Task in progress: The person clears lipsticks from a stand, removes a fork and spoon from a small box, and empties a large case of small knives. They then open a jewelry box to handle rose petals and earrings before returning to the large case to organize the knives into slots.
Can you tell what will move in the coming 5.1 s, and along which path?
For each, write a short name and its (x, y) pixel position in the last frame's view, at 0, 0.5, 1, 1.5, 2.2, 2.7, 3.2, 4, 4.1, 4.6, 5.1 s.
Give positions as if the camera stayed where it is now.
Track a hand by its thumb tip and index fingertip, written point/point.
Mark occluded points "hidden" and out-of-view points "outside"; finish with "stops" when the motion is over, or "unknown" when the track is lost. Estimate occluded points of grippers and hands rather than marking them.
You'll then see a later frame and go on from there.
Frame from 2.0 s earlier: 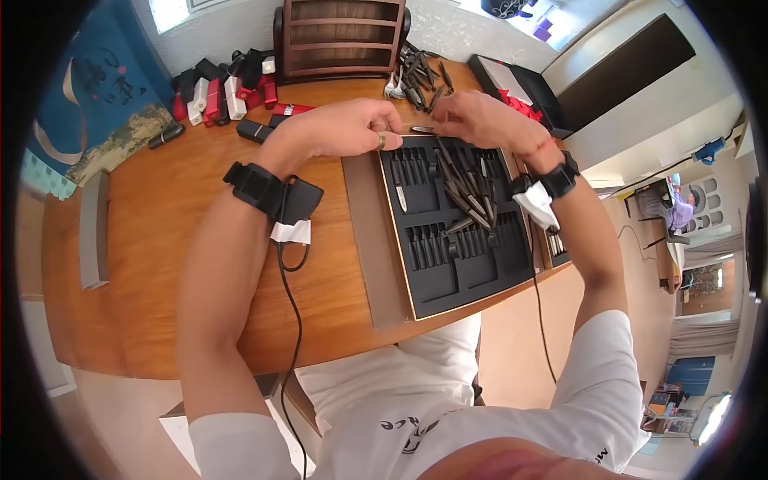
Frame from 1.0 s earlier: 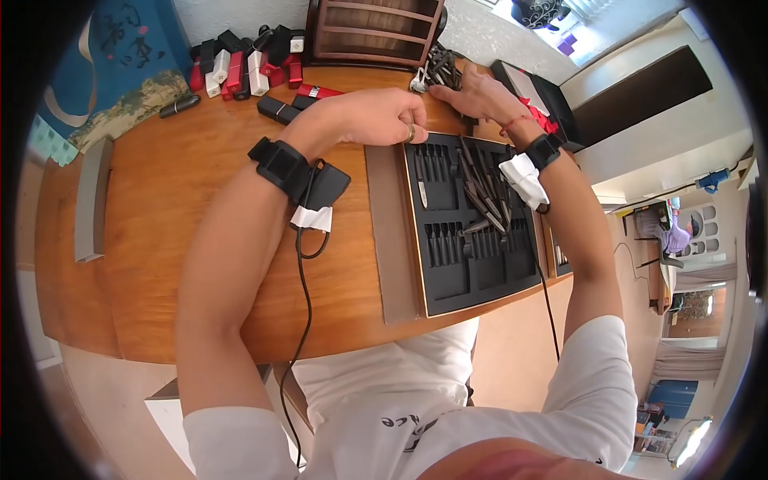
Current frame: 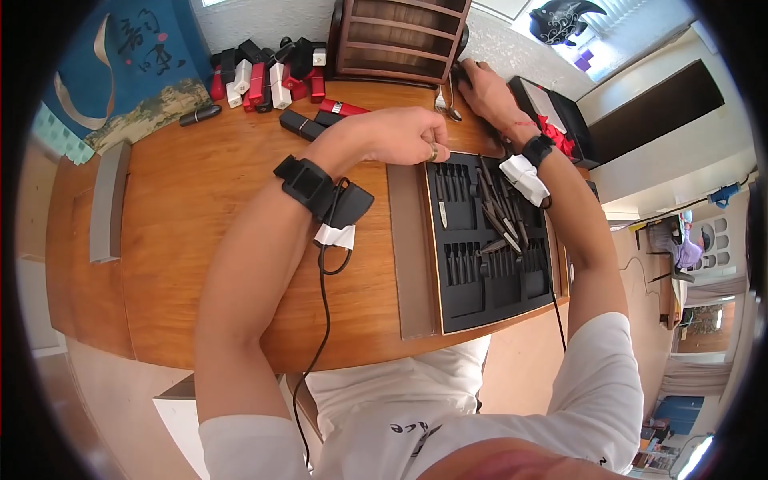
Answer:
large bunch of small dark knives: (462, 76) (512, 81) (528, 165) (498, 191) hidden hidden hidden hidden hidden hidden hidden
small dark-handled knife: hidden hidden hidden hidden hidden (459, 61) (476, 66) (486, 189) stops
small dark-handled knife: hidden hidden hidden hidden hidden hidden hidden (489, 71) (491, 70) (504, 65) (554, 161)
right hand: (460, 80)/(466, 69) (511, 84)/(509, 77) (523, 172)/(521, 158) (540, 163)/(537, 160) (466, 66)/(467, 65) (478, 68)/(477, 61) (495, 74)/(496, 67) (493, 80)/(499, 80) (481, 77)/(488, 76) (524, 60)/(520, 64) (584, 141)/(570, 144)

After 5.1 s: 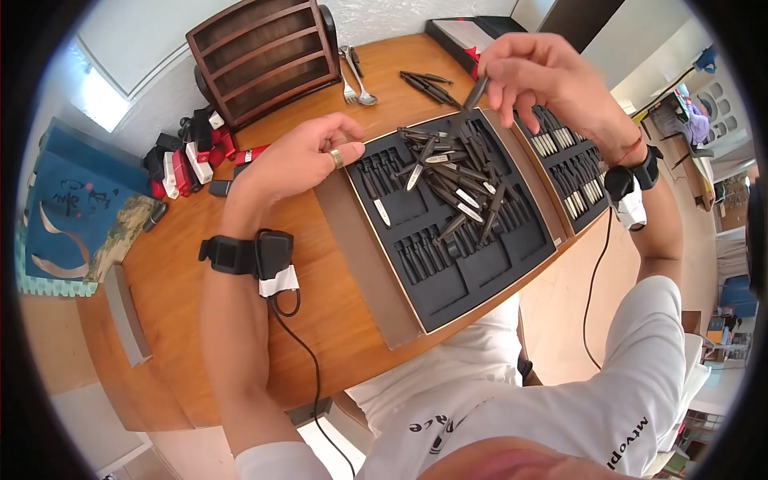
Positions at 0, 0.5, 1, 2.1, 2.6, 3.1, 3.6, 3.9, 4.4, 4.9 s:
small bunch of dark knives: (430, 88) (430, 88) (430, 84) (440, 158) hidden hidden hidden hidden hidden hidden
small dark-handled knife: hidden hidden hidden (406, 175) (406, 175) (376, 142) (379, 204) (381, 212) stops
left hand: (361, 150)/(359, 143) (361, 150)/(359, 144) (358, 149)/(357, 143) (351, 147)/(357, 142) (384, 150)/(371, 141) (352, 162)/(344, 167) (369, 189)/(359, 205) (389, 186)/(376, 168) (385, 196)/(375, 183) (387, 193)/(369, 180)
right hand: (496, 60)/(483, 72) (366, 60)/(388, 67) (425, 75)/(439, 65) (496, 189)/(495, 159) (521, 239)/(527, 227) (522, 242)/(529, 237) (519, 241)/(525, 236) (517, 241)/(522, 235) (518, 240)/(521, 234) (510, 235)/(513, 223)

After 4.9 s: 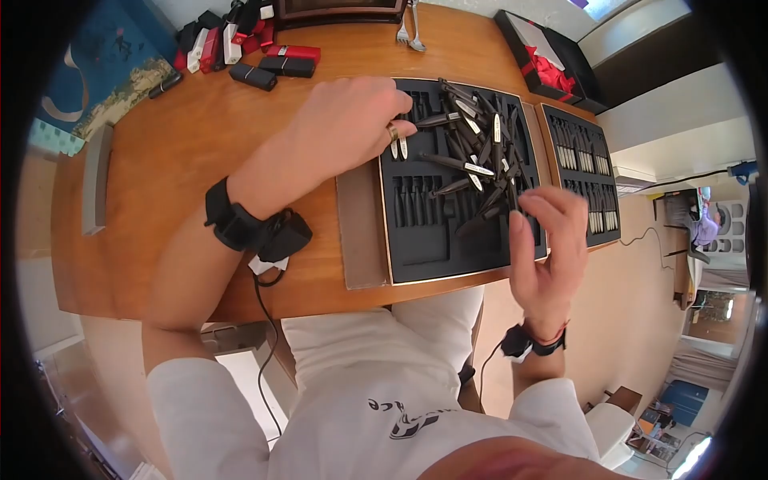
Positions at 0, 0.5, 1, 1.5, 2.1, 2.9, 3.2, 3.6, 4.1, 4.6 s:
small dark-handled knife: (437, 120) (436, 100) (435, 78) (413, 134) stops
small dark-handled knife: hidden hidden hidden hidden hidden (454, 91) (463, 110) (462, 107) (431, 119) (433, 132)
left hand: (407, 129)/(394, 111) (400, 140)/(382, 122) (397, 119)/(393, 103) (415, 104)/(394, 102) (412, 108)/(385, 93) (414, 136)/(403, 104) (414, 151)/(403, 107) (420, 130)/(410, 109) (404, 95)/(403, 83) (422, 151)/(428, 108)
right hand: (518, 210)/(527, 197) (438, 124)/(441, 111) (434, 95)/(439, 98) (420, 115)/(427, 115) (439, 167)/(453, 148) (459, 102)/(464, 105) (468, 87)/(465, 95) (466, 88)/(467, 99) (462, 88)/(469, 112) (470, 85)/(474, 106)

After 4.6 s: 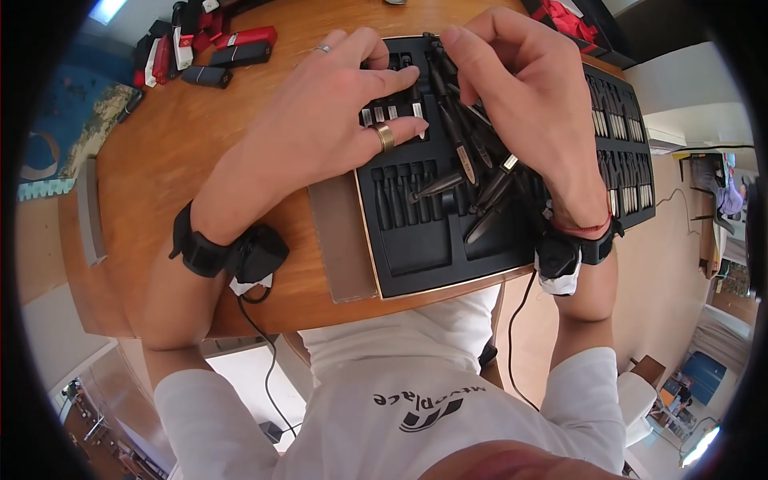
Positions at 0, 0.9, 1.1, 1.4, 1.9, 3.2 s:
small dark-handled knife: (457, 144) (453, 122) (429, 106) (389, 81) (420, 101) hidden
left hand: (407, 129)/(410, 73) (415, 156)/(455, 143) (426, 133)/(447, 122) (376, 61)/(398, 40) (378, 104)/(416, 92) (405, 129)/(389, 78)
right hand: (456, 35)/(467, 64) (489, 34)/(519, 74) (509, 20)/(536, 64) (523, 21)/(544, 72) (515, 25)/(541, 76) (442, 188)/(449, 169)

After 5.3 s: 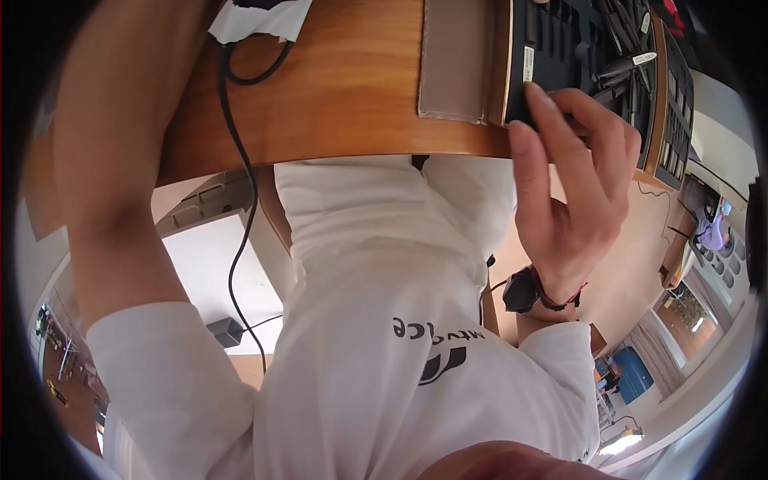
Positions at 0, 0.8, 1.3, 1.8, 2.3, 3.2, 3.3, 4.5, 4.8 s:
small dark-handled knife: hidden (636, 64) (660, 64) (584, 54) (544, 73) stops

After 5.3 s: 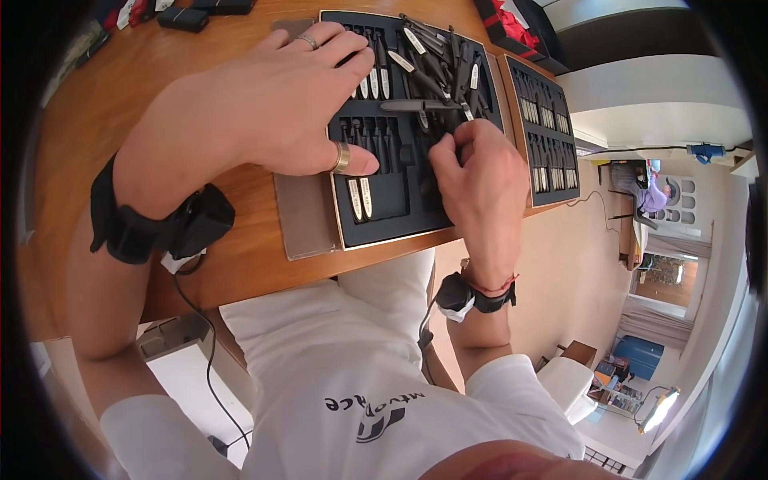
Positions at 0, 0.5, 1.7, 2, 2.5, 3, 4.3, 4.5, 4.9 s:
small dark-handled knife: (420, 106) (420, 106) (375, 186) (377, 182) (384, 195) stops
small dark-handled knife: hidden (510, 110) (436, 165) (393, 171) (390, 181) (388, 184) (392, 195) (392, 197) (392, 207)
left hand: (355, 160)/(357, 52) (384, 129)/(383, 63) (376, 160)/(328, 159) (374, 145)/(324, 129) (370, 161)/(343, 124) (361, 168)/(338, 119) (370, 177)/(359, 163) (379, 177)/(355, 162) (391, 189)/(409, 142)
right hand: (448, 137)/(460, 145) (472, 145)/(485, 139) (485, 151)/(473, 140) (428, 139)/(408, 119) (402, 155)/(402, 133) (393, 170)/(396, 149) (404, 192)/(415, 198) (404, 192)/(416, 201) (471, 162)/(478, 155)

